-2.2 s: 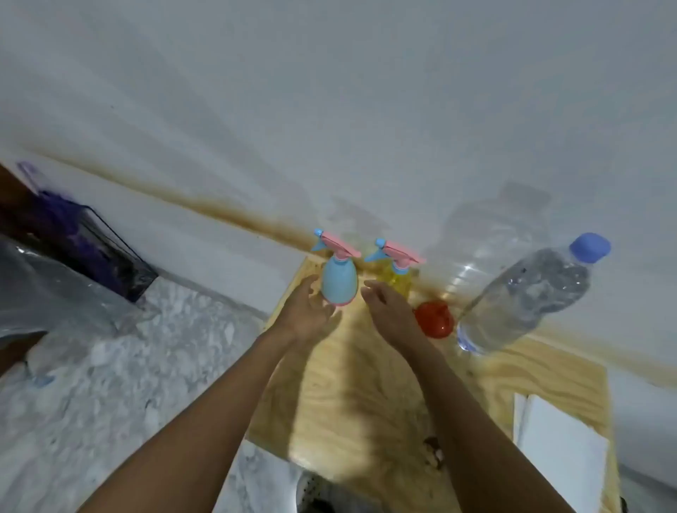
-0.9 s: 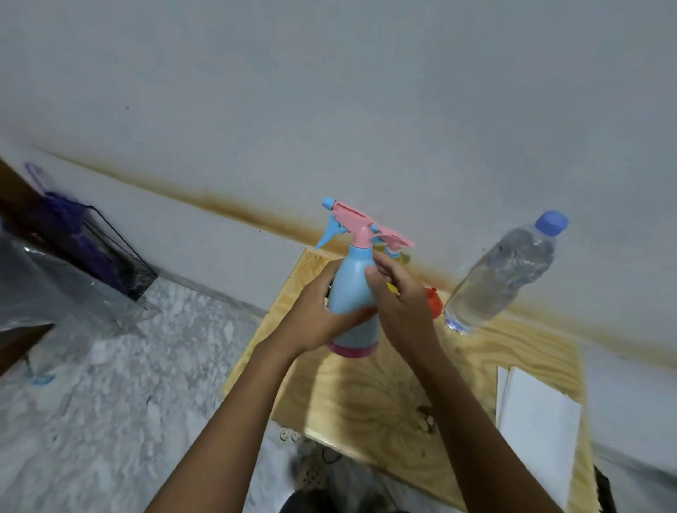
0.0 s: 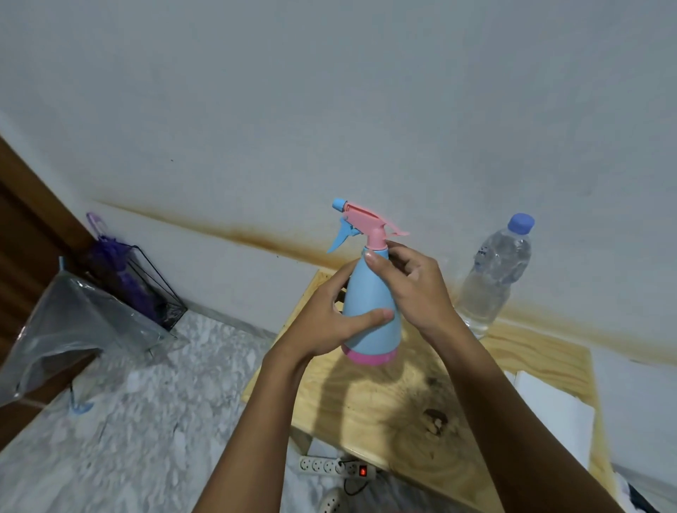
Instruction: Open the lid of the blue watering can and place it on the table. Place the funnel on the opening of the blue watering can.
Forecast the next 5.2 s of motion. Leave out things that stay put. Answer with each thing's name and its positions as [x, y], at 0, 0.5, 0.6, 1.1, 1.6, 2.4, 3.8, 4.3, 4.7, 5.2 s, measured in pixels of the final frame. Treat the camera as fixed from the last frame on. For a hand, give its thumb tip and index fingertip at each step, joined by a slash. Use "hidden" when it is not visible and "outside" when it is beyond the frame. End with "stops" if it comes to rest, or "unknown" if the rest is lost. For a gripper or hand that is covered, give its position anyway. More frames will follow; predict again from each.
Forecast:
blue spray bottle body with pink base: [371, 309] [383, 311] [384, 311] [383, 308] [378, 306] [369, 320] [383, 352] [383, 353] [384, 353] [384, 360]
pink and blue spray nozzle with tube: [365, 222] [376, 224] [378, 225] [396, 216] [384, 221] [470, 181] [427, 348] [429, 354] stops
red plastic funnel: [427, 312] [427, 312] [427, 312] [427, 312] [427, 312] [427, 312] [427, 312] [425, 306] [419, 304] [410, 305]
left hand: [390, 307]/[380, 261] [398, 310]/[390, 268] [397, 308]/[389, 270] [401, 302]/[392, 262] [397, 303]/[387, 256] [384, 331]/[368, 289] [397, 358]/[386, 330] [396, 358]/[386, 329] [397, 357]/[386, 329] [395, 332]/[381, 287]
right hand: [366, 253]/[364, 253] [384, 247]/[374, 239] [388, 249]/[384, 233] [388, 245]/[385, 239] [377, 241]/[380, 236] [460, 215]/[457, 203] [441, 343]/[445, 342] [426, 301]/[438, 299] [429, 295]/[431, 295] [426, 288]/[427, 285]

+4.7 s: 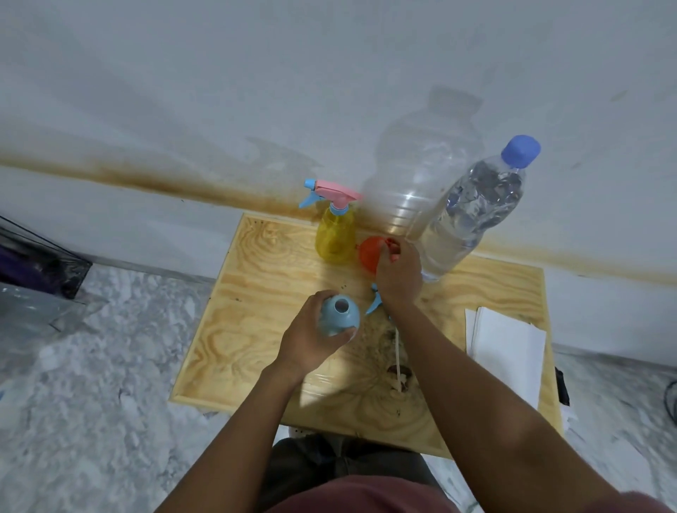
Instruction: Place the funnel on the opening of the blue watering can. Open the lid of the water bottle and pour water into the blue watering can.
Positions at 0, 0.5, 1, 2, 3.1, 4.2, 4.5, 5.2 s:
red plastic funnel: [376, 254] [371, 276] [340, 302] [341, 314] [362, 313] stops
clear plastic water bottle: [469, 215] [469, 215] [469, 215] [469, 215] [472, 222] [489, 288] [499, 300] [510, 308]
blue bottle cap: [520, 151] [520, 151] [520, 151] [520, 151] [520, 152] [548, 229] [562, 247] [584, 252]
left hand: [356, 329]/[340, 294] [352, 311]/[329, 252] [320, 279]/[323, 273] [321, 294]/[315, 314] [514, 208]/[490, 157] [534, 279]/[509, 226] [532, 293]/[510, 239] [558, 289]/[558, 247]
right hand: [387, 242]/[389, 240] [389, 250]/[390, 242] [381, 271]/[374, 261] [371, 296]/[367, 296] [455, 235]/[493, 191] [473, 303]/[518, 251] [523, 303]/[531, 263] [552, 247]/[557, 227]

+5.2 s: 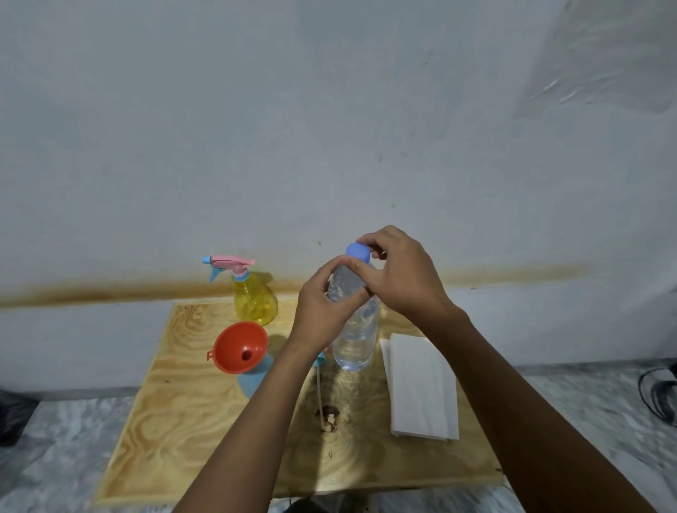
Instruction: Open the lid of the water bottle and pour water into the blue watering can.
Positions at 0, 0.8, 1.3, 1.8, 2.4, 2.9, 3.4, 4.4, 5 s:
clear plastic water bottle: [355, 312] [354, 313] [354, 312] [352, 312] [353, 312] [355, 310] [356, 308] [356, 303] [341, 307]
blue bottle cap: [358, 253] [356, 252] [357, 251] [355, 250] [359, 244] [386, 344] [373, 388] [375, 371] hidden
left hand: [371, 286]/[360, 256] [374, 285]/[355, 255] [373, 286]/[360, 259] [375, 285]/[356, 255] [373, 287]/[360, 257] [374, 289]/[353, 259] [376, 290]/[348, 258] [365, 287]/[352, 258] [273, 269]/[262, 248]
right hand: [347, 256]/[356, 244] [348, 261]/[350, 240] [344, 260]/[354, 241] [350, 263]/[345, 241] [356, 248]/[354, 232] [379, 350]/[383, 336] [373, 390]/[373, 382] [337, 306]/[370, 266] [321, 289]/[335, 241]

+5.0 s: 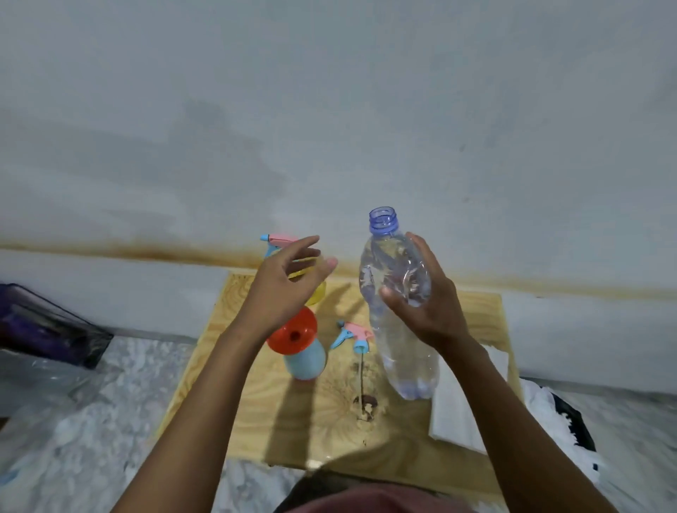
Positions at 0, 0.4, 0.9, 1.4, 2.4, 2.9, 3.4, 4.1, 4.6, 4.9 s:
clear plastic water bottle: [400, 309] [386, 353] [381, 385] [378, 399] [385, 412] [382, 414] [390, 410] [387, 408] [384, 407] [376, 385]
left hand: [334, 261]/[323, 236] [273, 318]/[267, 312] [264, 327]/[272, 325] stops
right hand: [380, 287]/[401, 237] [357, 318]/[365, 270] [337, 348]/[346, 296] [327, 362]/[337, 309] [336, 367]/[329, 326] [332, 365]/[321, 330] [331, 362]/[324, 327] [334, 364]/[325, 340] [329, 367]/[322, 335] [336, 357]/[335, 304]

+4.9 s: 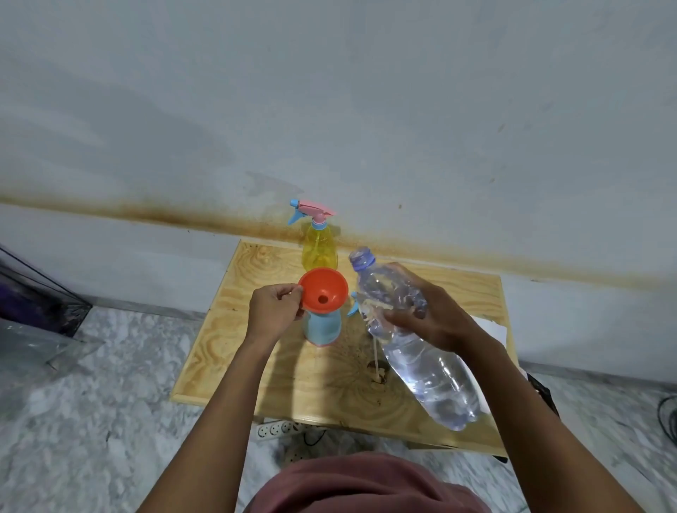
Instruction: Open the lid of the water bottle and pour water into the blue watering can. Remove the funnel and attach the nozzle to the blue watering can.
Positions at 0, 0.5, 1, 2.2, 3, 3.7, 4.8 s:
red plastic funnel: [322, 291] [321, 291] [320, 292] [323, 292] [330, 299] [363, 337] [362, 347]
clear plastic water bottle: [415, 340] [434, 262] [438, 252] stops
left hand: [299, 287]/[306, 290] [296, 288]/[305, 294] [297, 287]/[304, 292] [297, 284]/[302, 288] [329, 320]/[319, 298] [331, 319]/[322, 293] [332, 319]/[324, 295]
right hand: [381, 312]/[381, 264] [428, 241]/[462, 206] [433, 227]/[472, 211] [337, 285]/[341, 284] [349, 292]/[347, 285] [378, 354]/[376, 354] [371, 310]/[380, 310]

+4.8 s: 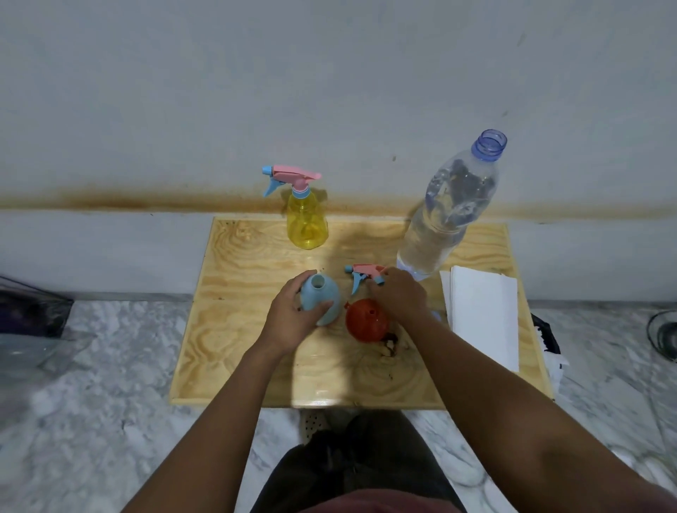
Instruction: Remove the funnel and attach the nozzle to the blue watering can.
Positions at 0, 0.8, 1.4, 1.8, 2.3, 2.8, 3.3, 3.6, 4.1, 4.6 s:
blue spray bottle body with pink base: [319, 298] [321, 289] [292, 292] [276, 299] [280, 294] [291, 282] [281, 282] [277, 284] [270, 288] [274, 283]
pink and blue spray nozzle with tube: [366, 273] [380, 179] [304, 178] [264, 221] [255, 198] [290, 175] [288, 181] [257, 185] [253, 183] [262, 188]
left hand: [331, 301]/[318, 273] [341, 297]/[319, 260] [314, 299]/[292, 248] [297, 293]/[277, 247] [302, 287]/[281, 239] [315, 275]/[291, 224] [303, 273]/[285, 218] [292, 274]/[281, 226] [287, 280]/[280, 233] [301, 278]/[285, 222]
right hand: [372, 280]/[381, 279] [382, 193]/[372, 177] [307, 193]/[290, 181] [268, 238]/[261, 222] [277, 229]/[282, 227] [271, 225]/[285, 204] [267, 217]/[282, 194] [269, 216]/[268, 205] [262, 223]/[252, 207] [263, 222]/[265, 208]

